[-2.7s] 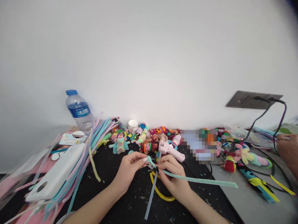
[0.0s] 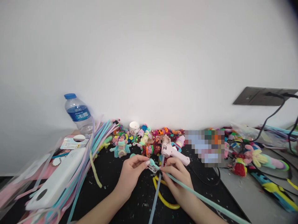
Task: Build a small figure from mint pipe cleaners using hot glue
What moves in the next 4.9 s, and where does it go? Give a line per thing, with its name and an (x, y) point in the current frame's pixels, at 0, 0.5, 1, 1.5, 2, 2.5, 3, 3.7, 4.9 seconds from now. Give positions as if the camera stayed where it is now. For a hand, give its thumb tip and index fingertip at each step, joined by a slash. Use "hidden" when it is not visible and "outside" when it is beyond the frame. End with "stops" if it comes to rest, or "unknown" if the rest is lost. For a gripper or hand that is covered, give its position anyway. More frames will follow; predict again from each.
long mint pipe cleaner with coiled end: (198, 195) (200, 192) (200, 189) (202, 185) (200, 181) (196, 180) (195, 182) (195, 184) (204, 170)
left hand: (150, 161)/(150, 161) (149, 163)/(150, 162) (150, 164)/(151, 161) (150, 162)/(152, 159) (150, 168)/(151, 163) (152, 167)/(152, 163) (152, 166)/(152, 161) (154, 167)/(153, 163) (141, 163)/(141, 162)
right hand: (166, 171)/(160, 171) (165, 170)/(160, 171) (166, 168)/(162, 171) (167, 167)/(164, 170) (165, 168)/(163, 173) (162, 169)/(160, 175) (162, 171)/(157, 173) (160, 173)/(156, 177) (169, 162)/(168, 167)

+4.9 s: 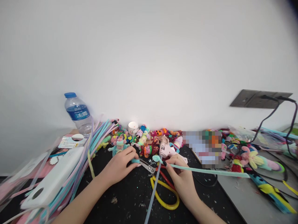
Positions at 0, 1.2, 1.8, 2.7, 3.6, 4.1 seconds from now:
long mint pipe cleaner with coiled end: (200, 170) (178, 191) (180, 190) (177, 192) (131, 209) (131, 209)
small mint and blue coiled piece: (136, 161) (148, 169) (148, 170) (144, 160) (143, 159) (142, 158)
pink hot glue gun: (170, 151) (170, 151) (170, 151) (170, 151) (180, 142) (185, 143)
left hand: (138, 163)/(138, 162) (148, 173)/(149, 165) (148, 173)/(150, 169) (145, 162)/(146, 159) (145, 162)/(144, 158) (143, 161)/(143, 157)
right hand: (167, 162)/(165, 167) (164, 172)/(158, 170) (161, 172)/(156, 170) (162, 169)/(156, 166) (182, 150)/(184, 139) (180, 151)/(179, 152)

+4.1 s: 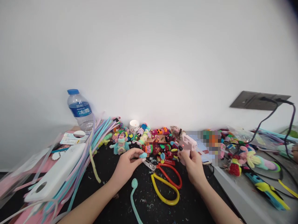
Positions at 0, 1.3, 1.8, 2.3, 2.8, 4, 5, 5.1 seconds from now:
pink hot glue gun: (185, 141) (169, 155) (168, 155) (169, 154) (169, 156) stops
right hand: (180, 149)/(179, 150) (166, 162)/(164, 165) (166, 163)/(164, 165) (167, 162)/(168, 167) (166, 162)/(164, 162) (165, 164)/(160, 157) (166, 164)/(161, 157) (166, 163)/(161, 159)

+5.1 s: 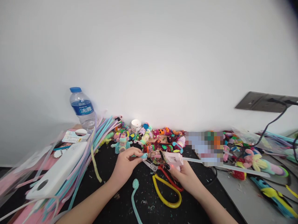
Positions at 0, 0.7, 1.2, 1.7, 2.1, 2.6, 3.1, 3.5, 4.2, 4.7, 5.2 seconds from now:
long mint pipe cleaner with coiled end: (134, 205) (134, 205) (134, 205) (134, 205) (147, 188) (176, 177) (177, 177) (171, 159) (159, 163) (167, 159) (187, 166)
small mint and blue coiled piece: (144, 156) (143, 154) (139, 147) (138, 147) (137, 146) (144, 151) (149, 158) (147, 157) (142, 154) (144, 159) (150, 166)
pink hot glue gun: (171, 158) (171, 160) (173, 147) stops
left hand: (142, 158)/(141, 159) (142, 156)/(141, 155) (141, 151)/(139, 147) (141, 149)/(139, 146) (140, 148)/(138, 145) (145, 154)/(146, 151) (150, 162)/(150, 158) (148, 160)/(151, 156) (143, 156)/(145, 153) (145, 162)/(148, 159) (152, 173)/(153, 166)
right hand: (168, 165)/(163, 161) (168, 165)/(163, 158) (178, 155)/(178, 141) (133, 223)/(139, 202) (152, 190)/(150, 190) (169, 159)/(162, 158) (169, 157)/(165, 162) (174, 162)/(168, 158) (168, 178)/(161, 165) (163, 174)/(160, 170) (166, 165)/(166, 177)

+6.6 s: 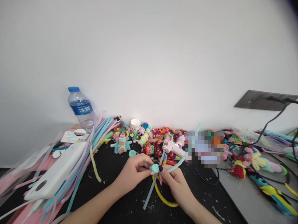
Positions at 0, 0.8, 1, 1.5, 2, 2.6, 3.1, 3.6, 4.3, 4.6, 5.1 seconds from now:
long mint pipe cleaner with coiled end: (184, 158) (185, 160) (184, 159) (182, 156) (182, 156) (194, 175) (194, 184) (198, 193) (196, 168) (186, 157) (181, 156)
left hand: (155, 172)/(153, 167) (154, 173)/(155, 173) (154, 173)/(155, 172) (155, 173)/(155, 172) (153, 170)/(154, 170) (156, 178)/(156, 166) (154, 175)/(155, 167) (156, 176)/(157, 168) (155, 172)/(159, 164) (154, 171)/(158, 169) (157, 173)/(157, 173)
right hand: (160, 167)/(162, 184) (158, 169)/(163, 182) (158, 169)/(164, 184) (159, 169)/(164, 185) (157, 169)/(164, 185) (159, 167)/(164, 181) (157, 168)/(162, 182) (156, 168)/(161, 183) (161, 163)/(164, 176) stops

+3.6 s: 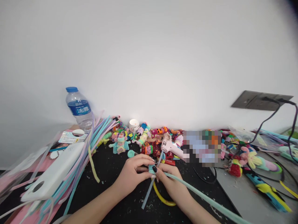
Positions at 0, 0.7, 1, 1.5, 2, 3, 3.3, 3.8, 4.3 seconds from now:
long mint pipe cleaner with coiled end: (196, 191) (194, 167) (184, 157) (179, 155) (178, 155) (193, 178) (135, 126) (137, 130) (140, 130)
small mint and blue coiled piece: (152, 169) (154, 168) (154, 170) (154, 170) (154, 171) (150, 165) (140, 153) (141, 150) (142, 152)
pink hot glue gun: (172, 147) (172, 147) (172, 147) (172, 147) (172, 147) (172, 147) (172, 147) (172, 147) (172, 161)
left hand: (154, 176)/(156, 167) (154, 172)/(157, 164) (153, 171)/(157, 168) (155, 172)/(156, 172) (154, 172)/(154, 174) (153, 171)/(152, 162) (142, 152)/(143, 149) (138, 150)/(138, 147) (140, 151)/(142, 148)
right hand: (155, 168)/(159, 182) (159, 163)/(162, 176) (159, 164)/(162, 174) (158, 165)/(162, 176) (157, 166)/(161, 178) (157, 167)/(159, 176) (170, 161)/(166, 155) (175, 155)/(175, 144) (167, 167)/(168, 157)

